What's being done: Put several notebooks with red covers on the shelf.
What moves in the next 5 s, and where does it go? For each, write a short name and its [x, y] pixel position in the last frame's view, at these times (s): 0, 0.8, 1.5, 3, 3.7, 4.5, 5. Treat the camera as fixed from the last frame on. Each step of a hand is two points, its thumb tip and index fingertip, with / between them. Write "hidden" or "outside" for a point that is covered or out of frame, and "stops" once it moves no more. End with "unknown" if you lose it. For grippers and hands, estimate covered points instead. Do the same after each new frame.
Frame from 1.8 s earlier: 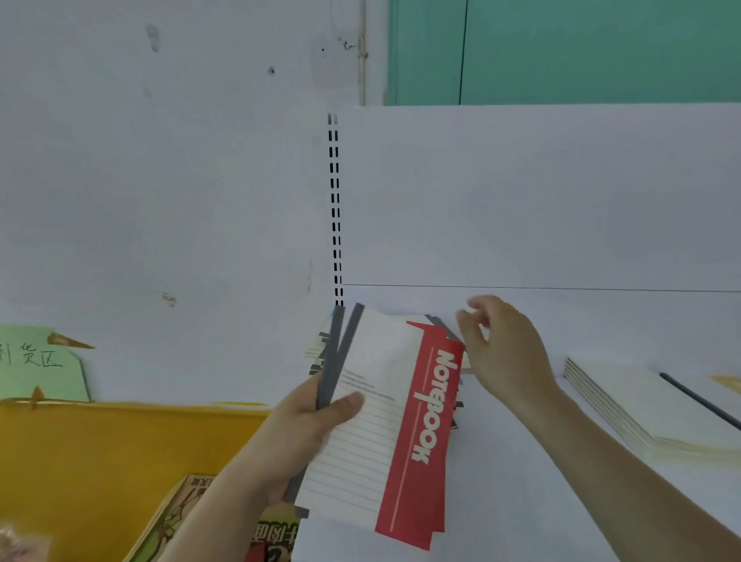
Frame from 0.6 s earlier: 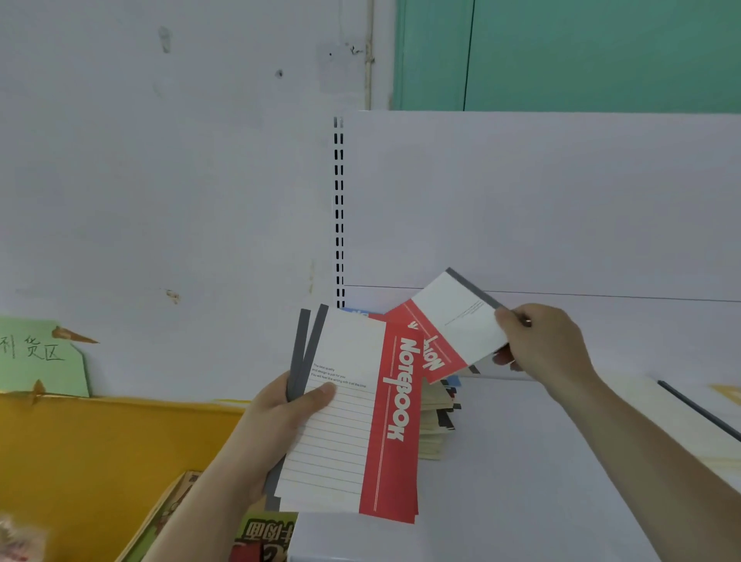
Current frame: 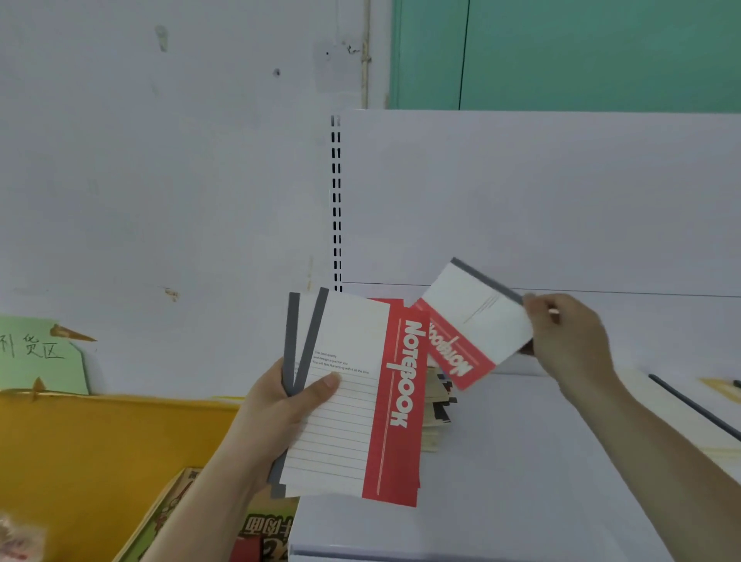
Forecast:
bunch of red-striped notebooks: [355, 397] [378, 429] [359, 407] [428, 434] [504, 419] [499, 417] outside
red-striped notebook: [469, 322] [461, 458] [363, 412] hidden hidden hidden hidden
red-striped notebook: hidden hidden [436, 340] [443, 437] hidden hidden hidden
left hand: [340, 377]/[335, 367] [386, 391]/[392, 392] [333, 383]/[325, 378] [413, 401]/[399, 381] [489, 420]/[469, 403] [469, 418]/[471, 419] [701, 444]/[695, 462]
right hand: [530, 292]/[524, 310] [432, 340]/[447, 316] [464, 324]/[476, 355] [428, 327]/[437, 307] [515, 399]/[530, 372] [530, 445]/[520, 421] outside

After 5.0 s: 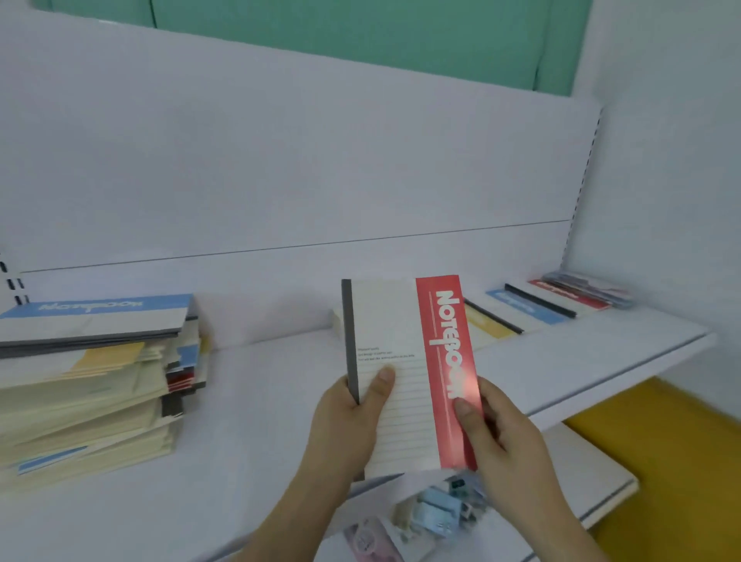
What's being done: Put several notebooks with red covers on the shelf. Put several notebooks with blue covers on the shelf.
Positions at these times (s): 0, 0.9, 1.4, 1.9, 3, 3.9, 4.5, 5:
bunch of red-striped notebooks: [409, 374] [577, 300] [551, 299] [540, 306] [544, 302] [555, 295] stops
left hand: [385, 363]/[389, 377] [614, 326]/[579, 282] [596, 306]/[564, 296] [589, 309]/[551, 297] [582, 313]/[559, 306] [563, 322]/[507, 308] [339, 408]/[267, 382] [128, 363]/[84, 354]
right hand: [457, 398]/[453, 375] [629, 289]/[623, 277] [595, 280]/[587, 282] [586, 292]/[585, 301] [602, 306]/[573, 292] [594, 315]/[548, 288] [389, 384]/[348, 331] [175, 330]/[174, 303]

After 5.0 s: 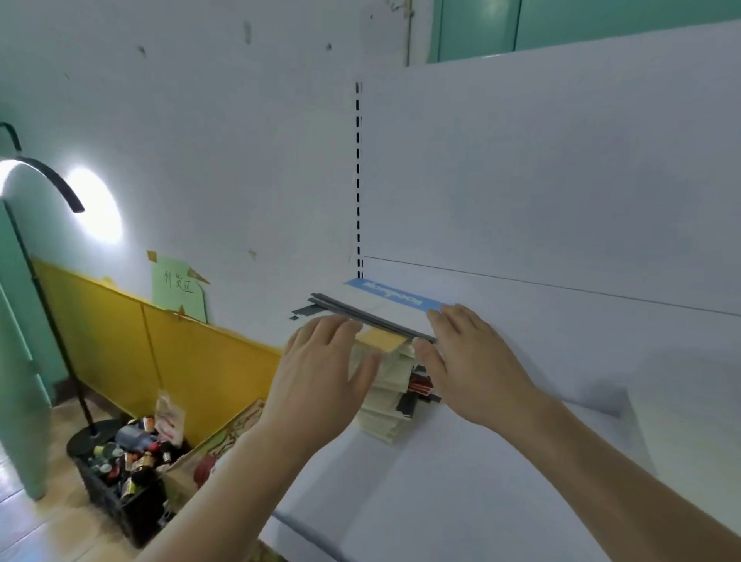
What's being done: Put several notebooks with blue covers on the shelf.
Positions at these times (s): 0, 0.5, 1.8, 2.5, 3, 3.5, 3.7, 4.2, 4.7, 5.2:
pair of blue-striped notebooks: [382, 307] [377, 302] [299, 263] [390, 290] [511, 354] outside outside outside outside outside
left hand: [376, 351]/[358, 329] [354, 331]/[342, 332] [263, 247]/[268, 243] [358, 283]/[364, 273] [461, 329]/[469, 338] outside outside unknown
right hand: [419, 338]/[431, 312] [383, 312]/[404, 335] [421, 280]/[444, 298] [378, 319]/[406, 291] [534, 372]/[545, 368] outside outside unknown

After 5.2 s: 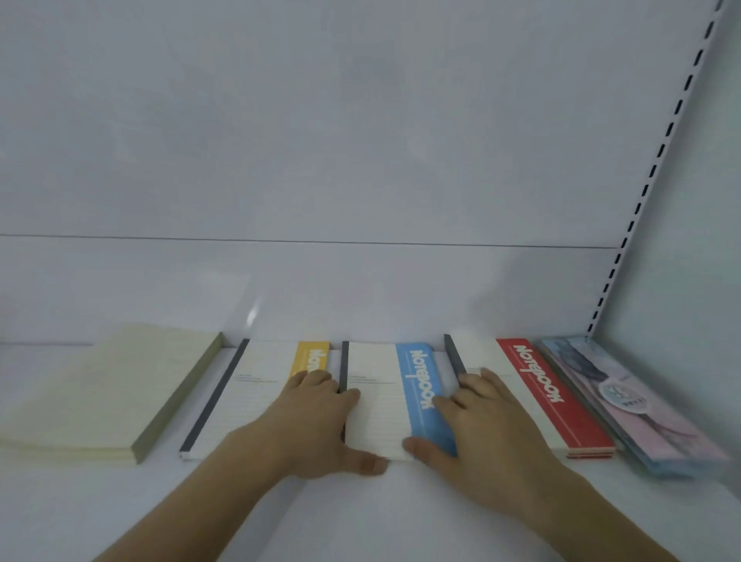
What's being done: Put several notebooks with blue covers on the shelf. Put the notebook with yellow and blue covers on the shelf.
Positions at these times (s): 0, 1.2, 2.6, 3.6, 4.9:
pair of blue-striped notebooks: [394, 397] [401, 400] outside stops
left hand: [386, 467]/[351, 410] [374, 447]/[356, 396] outside outside outside
right hand: [405, 440]/[432, 404] [421, 439]/[434, 402] outside outside outside

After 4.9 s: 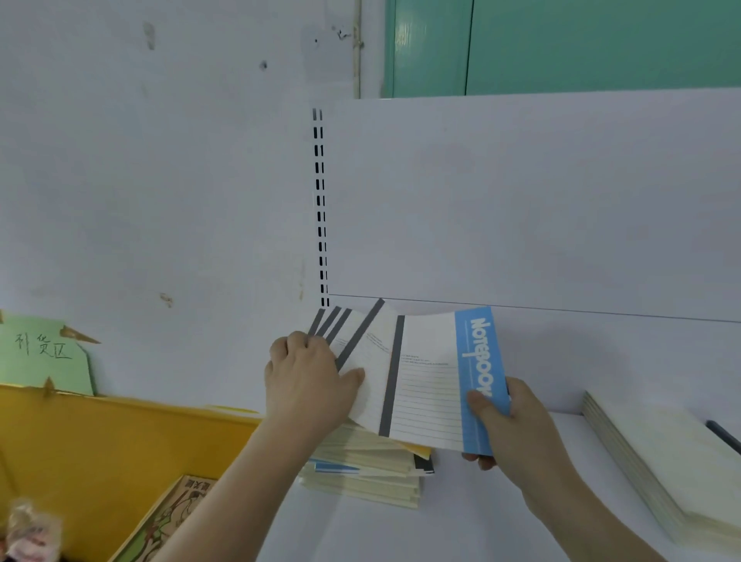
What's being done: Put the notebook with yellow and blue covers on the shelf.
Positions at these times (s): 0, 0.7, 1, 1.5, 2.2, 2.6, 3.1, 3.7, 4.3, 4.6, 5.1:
blue-striped notebook: [446, 380] [576, 391] outside outside outside outside outside outside outside stops
yellow-striped notebook: [373, 377] [468, 339] [667, 405] outside outside outside outside outside outside outside outside
left hand: [359, 364]/[327, 357] [438, 370]/[444, 345] [614, 428]/[613, 398] outside outside outside outside outside outside outside outside
right hand: [471, 389]/[477, 384] [631, 429]/[622, 408] outside outside outside outside outside outside outside outside outside

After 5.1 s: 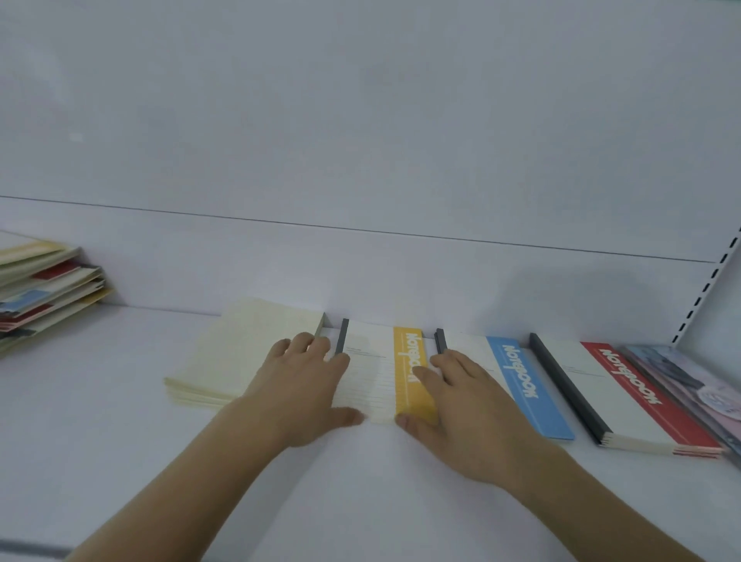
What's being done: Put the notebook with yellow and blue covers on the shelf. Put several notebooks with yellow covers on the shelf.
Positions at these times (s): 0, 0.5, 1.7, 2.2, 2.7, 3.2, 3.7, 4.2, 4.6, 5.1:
yellow-striped notebook: [380, 371] [400, 343] stops
bunch of yellow-striped notebooks: [23, 247] [23, 247] [152, 286] [144, 230] [76, 229] [60, 224] [87, 219] [93, 230] [87, 238] [121, 248]
left hand: [367, 408]/[346, 357] [142, 403]/[134, 370] outside outside outside outside outside outside outside outside
right hand: [400, 412]/[412, 360] [192, 424]/[234, 350] outside outside outside outside outside outside outside outside

